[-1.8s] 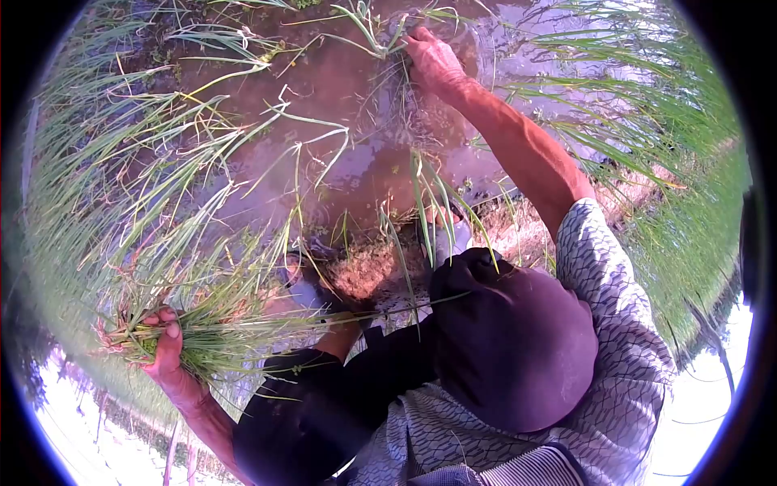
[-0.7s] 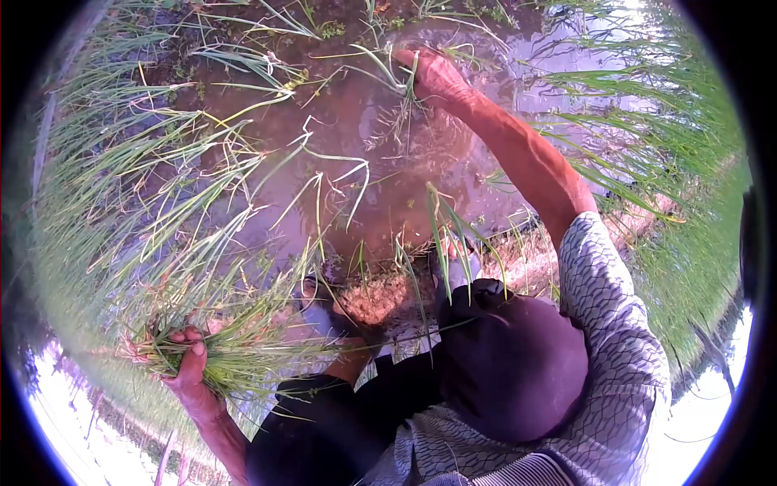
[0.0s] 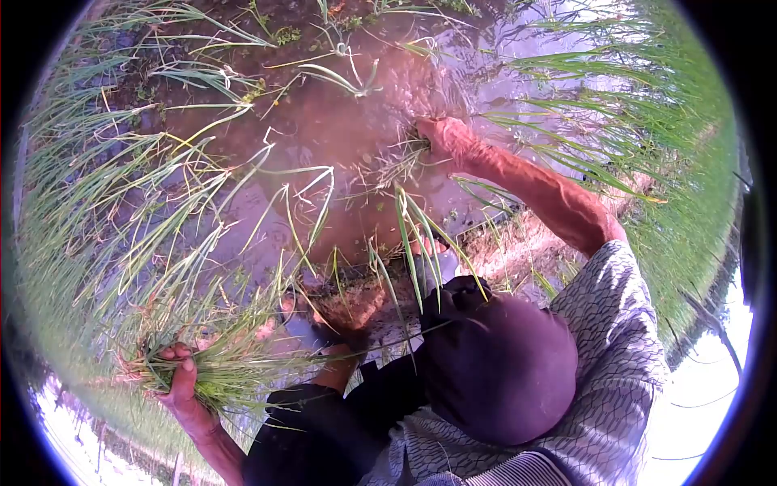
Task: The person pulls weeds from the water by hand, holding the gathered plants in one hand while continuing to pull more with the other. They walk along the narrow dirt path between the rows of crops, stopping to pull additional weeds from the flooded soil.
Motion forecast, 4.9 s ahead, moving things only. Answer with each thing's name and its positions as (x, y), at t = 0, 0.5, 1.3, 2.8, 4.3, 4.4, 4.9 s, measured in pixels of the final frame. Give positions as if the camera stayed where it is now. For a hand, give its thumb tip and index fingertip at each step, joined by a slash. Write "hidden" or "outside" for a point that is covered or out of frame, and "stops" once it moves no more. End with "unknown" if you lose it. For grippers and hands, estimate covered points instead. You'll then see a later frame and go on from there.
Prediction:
small clump of muddy weeds: (418, 146) (426, 111) (460, 90) (450, 47) (442, 15) (448, 14) (425, 17)
right hand: (423, 154)/(417, 127) (429, 105)/(426, 82) (467, 95)/(458, 86) (459, 49)/(447, 36) (452, 14)/(433, 3) (455, 16)/(439, 1) (438, 13)/(420, 3)

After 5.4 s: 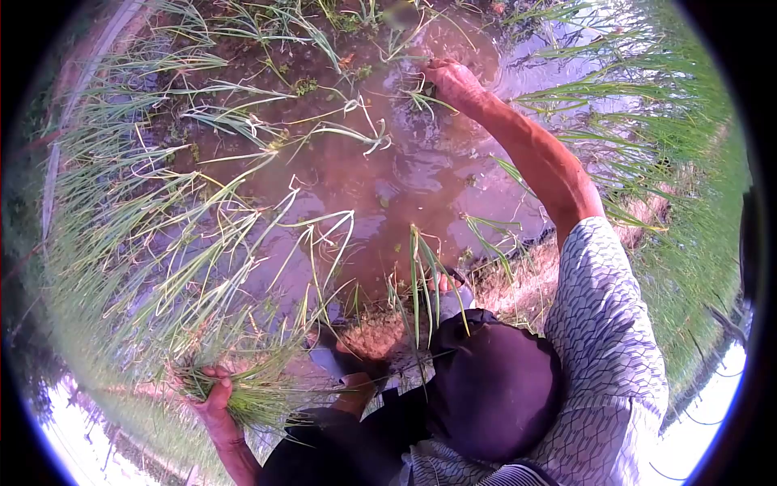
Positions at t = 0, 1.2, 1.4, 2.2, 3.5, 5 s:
large bundle of grassy weeds: (233, 390) (236, 391) (233, 393) (236, 395) (239, 400) (240, 406)
small clump of muddy weeds: (426, 84) (376, 91) (376, 91) (377, 107) (325, 115) (310, 238)
left hand: (227, 385)/(207, 369) (231, 386)/(211, 374) (228, 389)/(209, 377) (231, 390)/(213, 376) (236, 397)/(214, 387) (238, 401)/(218, 393)
right hand: (435, 86)/(420, 74) (382, 90)/(382, 75) (387, 91)/(382, 81) (387, 110)/(376, 95) (331, 106)/(329, 102) (310, 223)/(297, 227)

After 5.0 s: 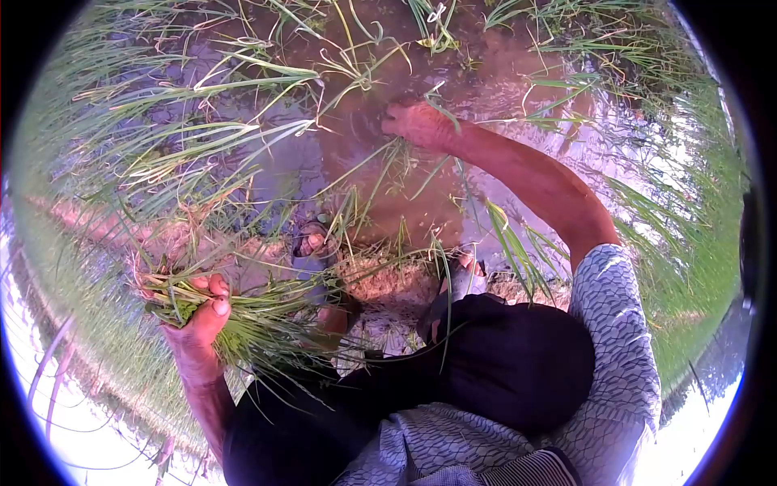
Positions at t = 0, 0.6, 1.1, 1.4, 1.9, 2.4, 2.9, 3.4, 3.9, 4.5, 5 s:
large bundle of grassy weeds: (225, 312) (219, 307) (216, 307) (216, 302) (217, 297) (218, 298) (225, 281) (184, 291) hidden hidden hidden
small clump of muddy weeds: (398, 146) (388, 117) (379, 92) (386, 89) (392, 17) outside outside (487, 41) hidden hidden hidden
left hand: (224, 303)/(194, 277) (221, 307)/(193, 279) (221, 305)/(190, 276) (223, 301)/(198, 275) (226, 295)/(206, 277) (225, 294)/(203, 277) (232, 278)/(209, 256) (185, 250)/(173, 195) unknown
right hand: (410, 132)/(393, 125) (383, 105)/(380, 92) (381, 81)/(373, 66) (391, 82)/(388, 73) (395, 11)/outside outside unknown

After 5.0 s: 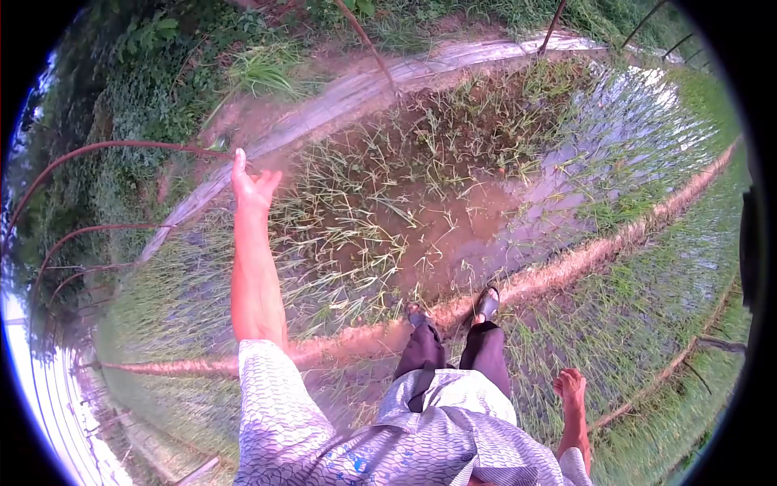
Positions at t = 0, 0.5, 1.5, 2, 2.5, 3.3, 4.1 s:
left hand: (241, 150)/(247, 171) (325, 360)/(324, 364) (406, 300)/(403, 297) (504, 242)/(497, 236) (572, 231)/(563, 227) (651, 195)/(645, 190) (631, 235)/(620, 235)
right hand: (562, 374)/(562, 371) (540, 396)/(541, 393) (563, 387)/(562, 384) (593, 396)/(593, 395) (631, 366)/(629, 366) (688, 293)/(685, 294) (687, 224)/(685, 226)

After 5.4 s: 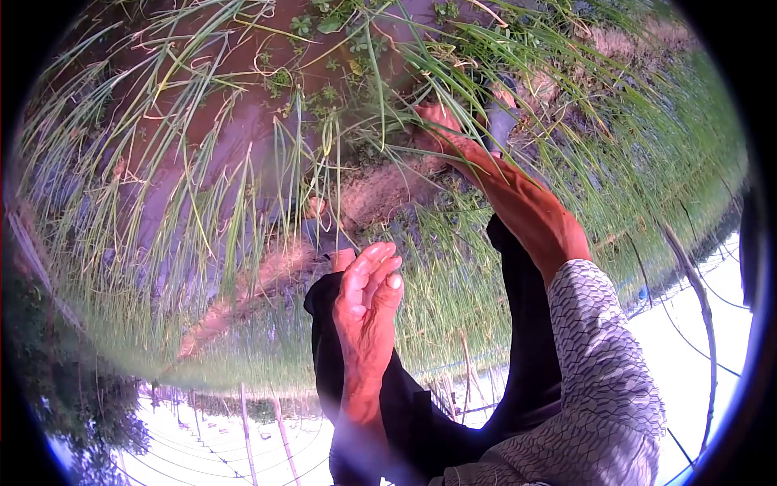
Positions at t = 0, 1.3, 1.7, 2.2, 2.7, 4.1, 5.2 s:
small handful of leafy weeds: hidden hidden (403, 126) (374, 117) (355, 129) (375, 124) (428, 73)
left hand: (398, 278)/(379, 248) (395, 270)/(378, 239) (386, 280)/(372, 249) (377, 287)/(365, 252) (369, 291)/(357, 255) (356, 289)/(345, 259) (402, 252)/(391, 228)
right hand: (413, 130)/(413, 124) (403, 133)/(410, 129) (398, 129)/(399, 123) (364, 91)/(355, 96) (345, 115)/(359, 111) (359, 103)/(369, 85) (418, 50)/(416, 53)

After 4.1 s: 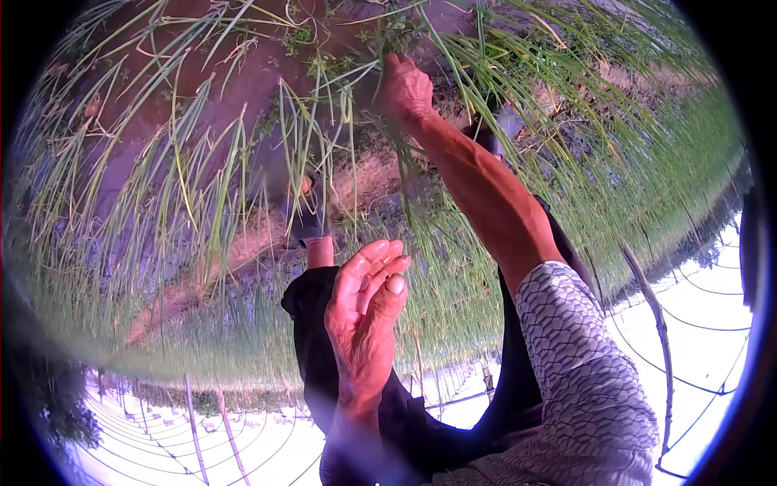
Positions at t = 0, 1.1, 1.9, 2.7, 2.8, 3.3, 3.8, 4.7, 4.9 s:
small handful of leafy weeds: (388, 107) (458, 68) (466, 46) (477, 17) (478, 13) outside outside outside outside
left hand: (400, 279)/(380, 244) (451, 241)/(434, 214) (465, 234)/(443, 206) (472, 222)/(448, 193) (474, 220)/(453, 194) (488, 203)/(460, 182) (495, 199)/(471, 174) (508, 191)/(484, 166) (518, 184)/(489, 158)
right hand: (378, 82)/(392, 65) (455, 43)/(450, 46) (475, 37)/(476, 39) (465, 4)/(466, 4) outside outside outside outside outside

